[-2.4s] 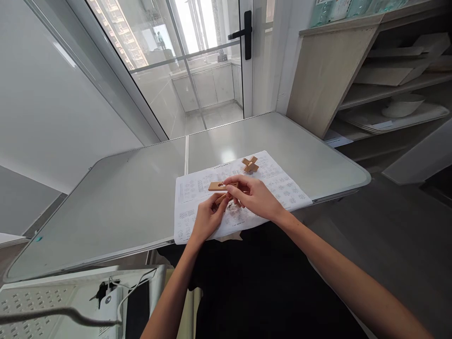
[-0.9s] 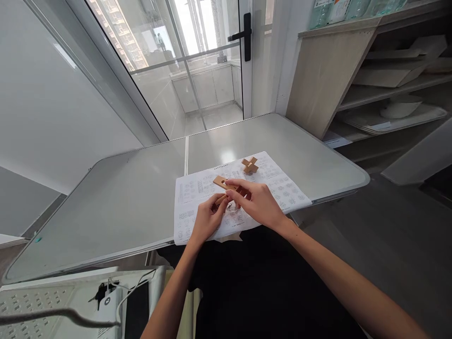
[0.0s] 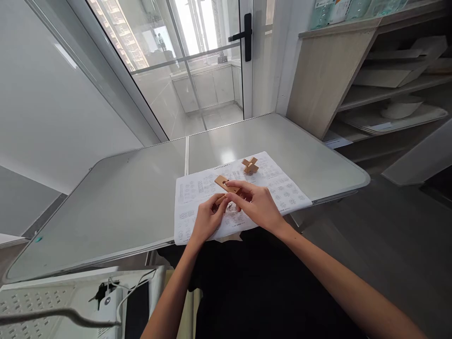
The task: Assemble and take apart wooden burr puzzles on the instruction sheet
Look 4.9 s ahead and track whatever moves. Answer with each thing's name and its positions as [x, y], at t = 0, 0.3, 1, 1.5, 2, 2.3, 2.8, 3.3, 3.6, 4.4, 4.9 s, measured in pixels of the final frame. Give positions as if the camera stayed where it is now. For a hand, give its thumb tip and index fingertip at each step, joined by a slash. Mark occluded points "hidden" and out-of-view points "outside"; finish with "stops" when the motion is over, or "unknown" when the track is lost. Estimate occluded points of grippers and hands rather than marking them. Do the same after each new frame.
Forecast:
flat notched wooden puzzle piece: [225, 184] [225, 184] [225, 186] [227, 187] [228, 186] [230, 186] [232, 189] stops
right hand: [227, 194]/[225, 186] [227, 194]/[225, 187] [225, 192]/[224, 188] [226, 196]/[228, 194] [224, 198]/[231, 198] [225, 198]/[233, 197] [225, 197]/[233, 196] [225, 201]/[233, 202] [227, 201]/[235, 202] [226, 203]/[234, 204] [229, 197]/[230, 202]

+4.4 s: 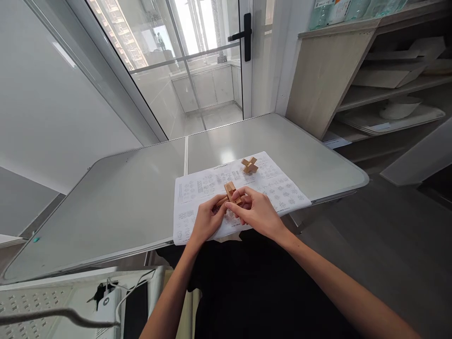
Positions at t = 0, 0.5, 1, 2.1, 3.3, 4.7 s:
right hand: [226, 203]/[233, 204] [228, 198]/[229, 202] [229, 198]/[230, 203] [229, 198]/[227, 201] [232, 200]/[243, 202] [233, 201]/[244, 205]

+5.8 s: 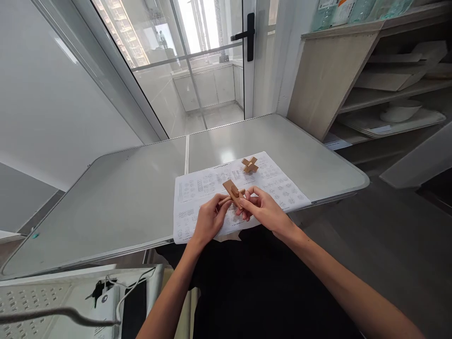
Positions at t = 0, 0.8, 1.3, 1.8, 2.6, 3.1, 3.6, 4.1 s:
flat notched wooden puzzle piece: [233, 193] [226, 199] [231, 192] [235, 181] [231, 190] [232, 195] stops
left hand: [230, 202]/[232, 201] [224, 193]/[226, 210] [225, 198]/[226, 207] [223, 197]/[225, 208] [225, 200]/[226, 209] [226, 201]/[228, 207] stops
right hand: [235, 198]/[248, 203] [232, 210]/[244, 215] [234, 201]/[247, 205] [241, 192]/[244, 191] [234, 198]/[238, 203] [236, 199]/[241, 202] [234, 199]/[239, 205] [231, 199]/[237, 206]

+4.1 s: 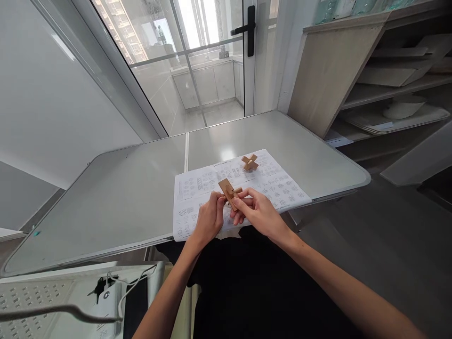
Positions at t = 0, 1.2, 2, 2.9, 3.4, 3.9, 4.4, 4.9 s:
brown interlocking wooden burr puzzle: [230, 195] [226, 194] [263, 168] [262, 165] stops
flat notched wooden puzzle piece: [228, 191] [225, 190] [265, 167] [262, 165] stops
left hand: [222, 199]/[224, 204] [222, 195]/[219, 195] [222, 191]/[223, 192] [178, 197]/[174, 190] [177, 198]/[172, 190] [174, 197]/[170, 191] stops
right hand: [230, 197]/[237, 204] [224, 201]/[234, 207] [264, 169]/[270, 175] [266, 166]/[272, 169] [248, 182]/[253, 190] stops

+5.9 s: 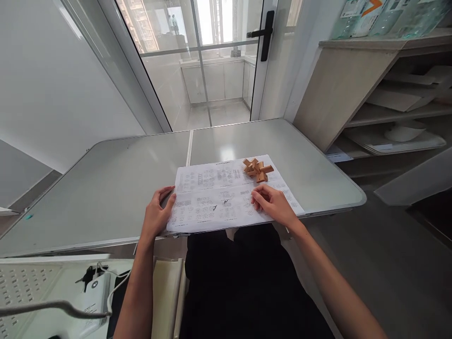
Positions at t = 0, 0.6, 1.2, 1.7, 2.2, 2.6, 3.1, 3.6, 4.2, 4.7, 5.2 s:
right hand: [252, 192]/[254, 199] [253, 191]/[255, 199] [255, 189]/[256, 198] [255, 188]/[256, 195] [253, 186]/[254, 194] [252, 186]/[254, 193] [252, 184]/[254, 192] [252, 185]/[254, 192] [251, 184]/[254, 193] [248, 186]/[250, 194] [254, 188]/[248, 189]

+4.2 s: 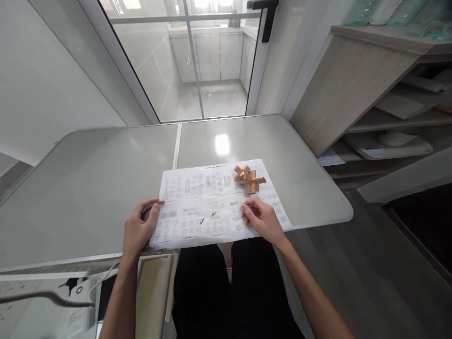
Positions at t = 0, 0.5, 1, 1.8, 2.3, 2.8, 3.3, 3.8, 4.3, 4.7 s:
light wooden cross burr puzzle: [242, 176] [242, 176] [242, 176] [242, 176] [242, 176] [242, 176] [242, 176] [234, 178] [224, 169] [210, 167]
left hand: [159, 206]/[160, 202] [158, 205]/[160, 202] [162, 208]/[158, 198] [162, 207]/[154, 195] [162, 207]/[150, 192] [165, 209]/[153, 188] [164, 210]/[155, 190] [165, 212]/[157, 191] stops
right hand: [243, 206]/[245, 213] [240, 207]/[241, 214] [245, 209]/[240, 210] [257, 180]/[242, 166] [253, 170]/[234, 160] [249, 169]/[225, 162] [245, 167]/[225, 172] [236, 168]/[227, 174] [226, 161]/[215, 167] [214, 159]/[203, 165]

